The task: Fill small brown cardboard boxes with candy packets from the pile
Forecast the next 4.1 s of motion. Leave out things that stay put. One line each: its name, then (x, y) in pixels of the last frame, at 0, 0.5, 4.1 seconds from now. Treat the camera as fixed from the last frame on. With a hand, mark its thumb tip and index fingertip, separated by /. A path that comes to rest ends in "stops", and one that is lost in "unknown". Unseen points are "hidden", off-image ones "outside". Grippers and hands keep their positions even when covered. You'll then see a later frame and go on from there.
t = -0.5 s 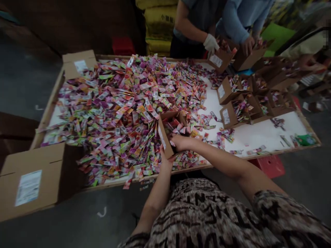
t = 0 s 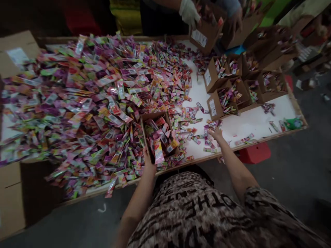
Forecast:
small brown cardboard box with white label: (9, 200) (9, 200) (172, 140)
small bunch of purple candy packets: (212, 127) (195, 134) hidden

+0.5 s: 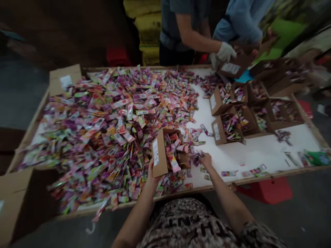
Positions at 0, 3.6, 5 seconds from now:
small brown cardboard box with white label: (11, 203) (174, 160) (180, 172)
left hand: (156, 157)/(162, 153) (155, 178)/(149, 161) (171, 194)/(180, 173)
right hand: (202, 158)/(200, 154) (184, 173)/(187, 159) (202, 165)/(201, 164)

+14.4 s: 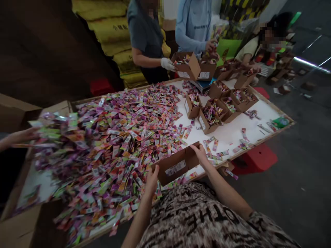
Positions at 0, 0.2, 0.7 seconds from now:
small brown cardboard box with white label: (177, 164) (182, 156) (181, 155)
left hand: (159, 164)/(160, 162) (163, 160)/(160, 154) (169, 165)/(162, 157)

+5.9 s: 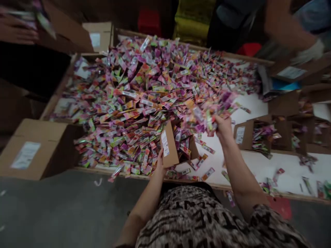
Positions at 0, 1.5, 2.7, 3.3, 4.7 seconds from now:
small brown cardboard box with white label: (177, 143) hidden hidden (210, 136) hidden
large handful of colorful candy packets: (211, 114) hidden hidden (215, 131) hidden
right hand: (210, 116)/(216, 117) (214, 126)/(209, 122) (201, 155)/(198, 153) (209, 153)/(207, 149) (174, 158)/(174, 159)

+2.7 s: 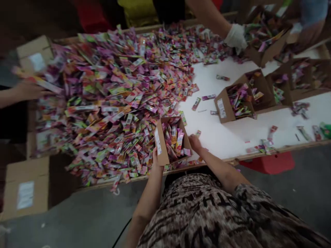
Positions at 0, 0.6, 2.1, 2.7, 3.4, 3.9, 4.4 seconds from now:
small brown cardboard box with white label: hidden (187, 120) hidden (207, 79) stops
small brown cardboard box with white label: (26, 189) (26, 189) (26, 189) (26, 189) outside outside (107, 180)
right hand: (189, 141)/(187, 139) (187, 138)/(186, 134) (164, 152)/(165, 153) (140, 139)/(145, 128) (161, 152)/(160, 145) (145, 155)/(145, 150) (130, 162)/(140, 152)

